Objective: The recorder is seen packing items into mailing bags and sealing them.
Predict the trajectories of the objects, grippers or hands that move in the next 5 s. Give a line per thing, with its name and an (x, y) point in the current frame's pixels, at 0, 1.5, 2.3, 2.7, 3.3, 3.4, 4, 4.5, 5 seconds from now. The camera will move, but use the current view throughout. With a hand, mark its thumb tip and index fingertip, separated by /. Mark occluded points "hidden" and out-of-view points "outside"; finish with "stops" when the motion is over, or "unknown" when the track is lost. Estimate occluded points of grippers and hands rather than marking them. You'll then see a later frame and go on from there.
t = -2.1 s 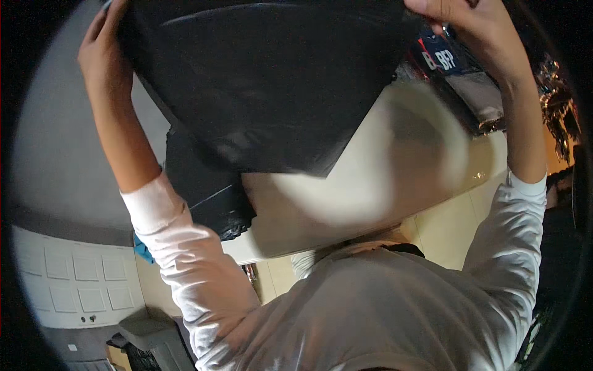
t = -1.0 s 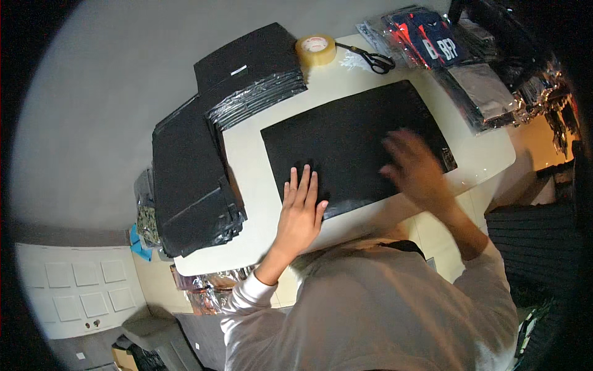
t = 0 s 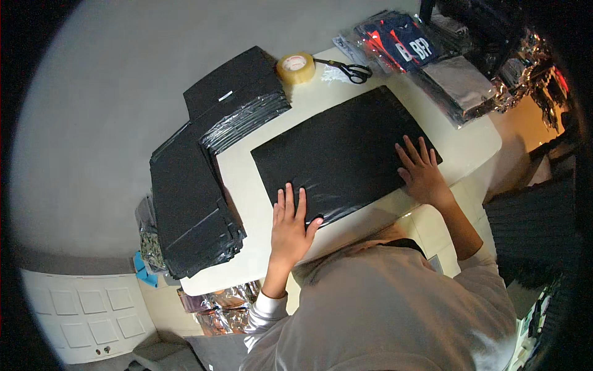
black plastic mailing bag: (345, 153) (331, 165) (331, 160) (329, 157) (321, 158) (318, 158) (321, 159) (317, 166) (318, 167)
left hand: (321, 219)/(301, 190) (275, 164)/(252, 146) (298, 183)/(288, 162) (339, 203)/(336, 178) (280, 235)/(277, 226) (277, 236)/(273, 227) (273, 234)/(267, 227) (273, 234)/(265, 225) (352, 208)/(350, 190)
right hand: (399, 172)/(397, 145) (340, 121)/(339, 98) (394, 131)/(402, 123) (391, 136)/(396, 127) (394, 163)/(402, 140) (388, 164)/(395, 139) (388, 161)/(384, 133) (359, 193)/(343, 175) (361, 141)/(351, 132)

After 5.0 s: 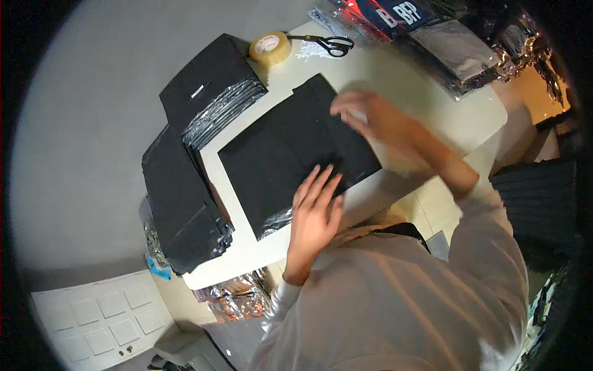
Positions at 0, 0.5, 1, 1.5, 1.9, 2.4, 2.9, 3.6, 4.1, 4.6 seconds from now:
left hand: (337, 198)/(334, 178) (354, 194)/(352, 176) (374, 192)/(371, 169) (385, 183)/(383, 161) (367, 189)/(363, 170) (375, 204)/(373, 179) (381, 218)/(383, 193) (350, 160)/(351, 138) (354, 137)/(356, 110) (352, 135)/(356, 111)
right hand: (344, 121)/(332, 112) (317, 76)/(314, 75) (319, 80)/(314, 73) (318, 73)/(315, 70) (319, 73)/(315, 71) (318, 73)/(315, 71) stops

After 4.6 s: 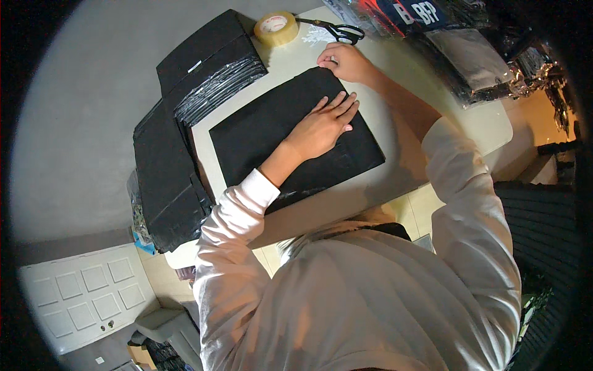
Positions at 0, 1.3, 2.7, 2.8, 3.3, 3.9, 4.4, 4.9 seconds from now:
left hand: (350, 128)/(357, 103) (350, 131)/(344, 78) (335, 118)/(339, 63) (335, 118)/(339, 63) (334, 118)/(339, 64) (336, 102)/(329, 57) (322, 121)/(309, 92) (323, 122)/(312, 93)
right hand: (322, 64)/(319, 62) (388, 138)/(365, 132) (349, 166)/(333, 137) (349, 173)/(332, 140) (344, 161)/(340, 114) (348, 160)/(354, 108) (333, 138)/(343, 95) (331, 131)/(339, 87)

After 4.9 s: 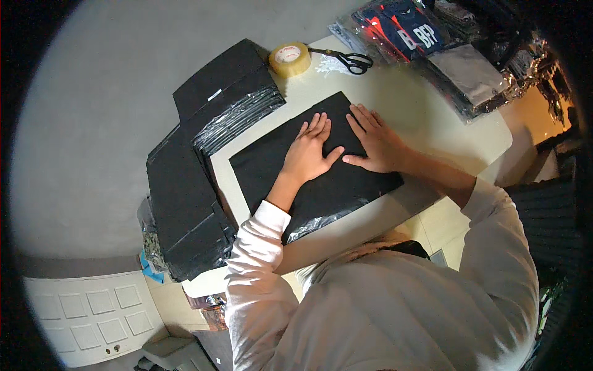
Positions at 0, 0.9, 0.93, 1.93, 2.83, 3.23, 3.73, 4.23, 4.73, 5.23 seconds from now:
black plastic mailing bag: (315, 167) (315, 173) (315, 173) (320, 175) (301, 182) (286, 185) (287, 184) (285, 186) (299, 163) (309, 177)
left hand: (340, 149)/(328, 122) (337, 150)/(325, 121) (337, 147)/(327, 119) (364, 134)/(371, 131) (303, 143)/(312, 140) (260, 192)/(266, 188) (251, 191)/(260, 182) (241, 155)/(242, 140) (244, 190)/(240, 169) (267, 165)/(265, 146)
right hand: (348, 158)/(353, 115) (349, 111)/(344, 85) (353, 107)/(347, 85) (367, 91)/(364, 86) (372, 90)/(368, 87) (374, 88)/(370, 85) (375, 89)/(372, 84) (338, 224)/(320, 212) (365, 145)/(356, 144) (306, 155)/(300, 135)

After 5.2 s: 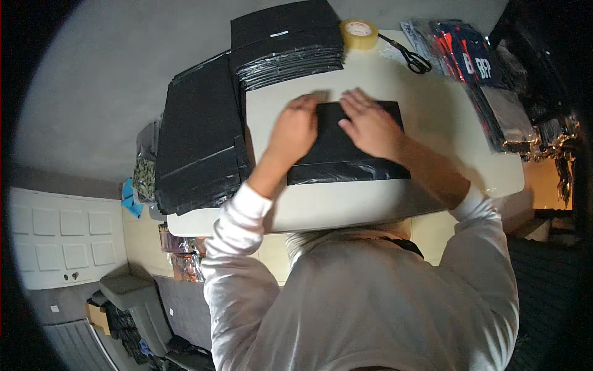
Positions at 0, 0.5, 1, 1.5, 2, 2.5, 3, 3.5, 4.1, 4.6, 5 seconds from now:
black plastic mailing bag: (345, 143) (346, 143) (347, 143) (345, 141) (335, 93) (328, 94) (335, 92) (344, 148) (344, 143) stops
left hand: (309, 116)/(313, 98) (338, 126)/(325, 102) (305, 113)/(293, 94) (293, 106)/(292, 103) (258, 68)/(257, 64) (223, 61)/(225, 55) (219, 89)/(219, 85) (285, 111)/(286, 100) (317, 189)/(317, 163) (331, 189)/(331, 163) (315, 192)/(316, 167)
right hand: (348, 122)/(348, 102) (349, 140)/(359, 105) (375, 118)/(385, 94) (389, 106)/(389, 103) (408, 64)/(408, 61) (416, 44)/(419, 38) (437, 73)/(441, 65) (393, 111)/(386, 97) (371, 191)/(374, 160) (338, 206)/(349, 165) (364, 201)/(389, 161)

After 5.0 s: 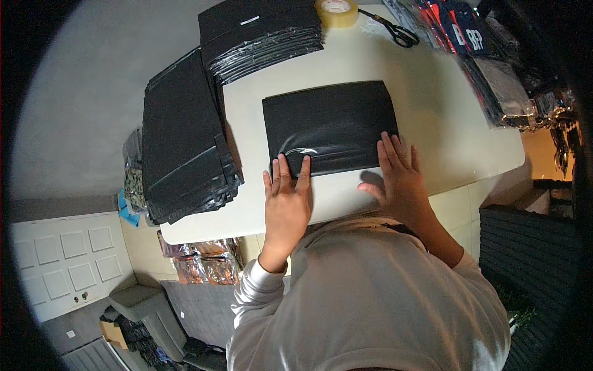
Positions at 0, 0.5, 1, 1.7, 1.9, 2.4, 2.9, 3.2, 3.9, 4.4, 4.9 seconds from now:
left hand: (307, 183)/(305, 157) (304, 184)/(297, 158) (301, 187)/(266, 156) (289, 176)/(259, 154) (282, 174)/(258, 156) (281, 180)/(262, 163) (296, 180)/(276, 164) (293, 181)/(272, 165) (277, 187)/(267, 175) stops
right hand: (360, 187)/(382, 143) (372, 182)/(394, 142) (377, 177)/(400, 141) (441, 173)/(437, 167) (419, 162)/(419, 154) (390, 163)/(400, 135) (391, 165)/(399, 142) (392, 169)/(400, 138) (380, 43)/(373, 37) (370, 48)/(370, 39) (373, 47)/(375, 44)

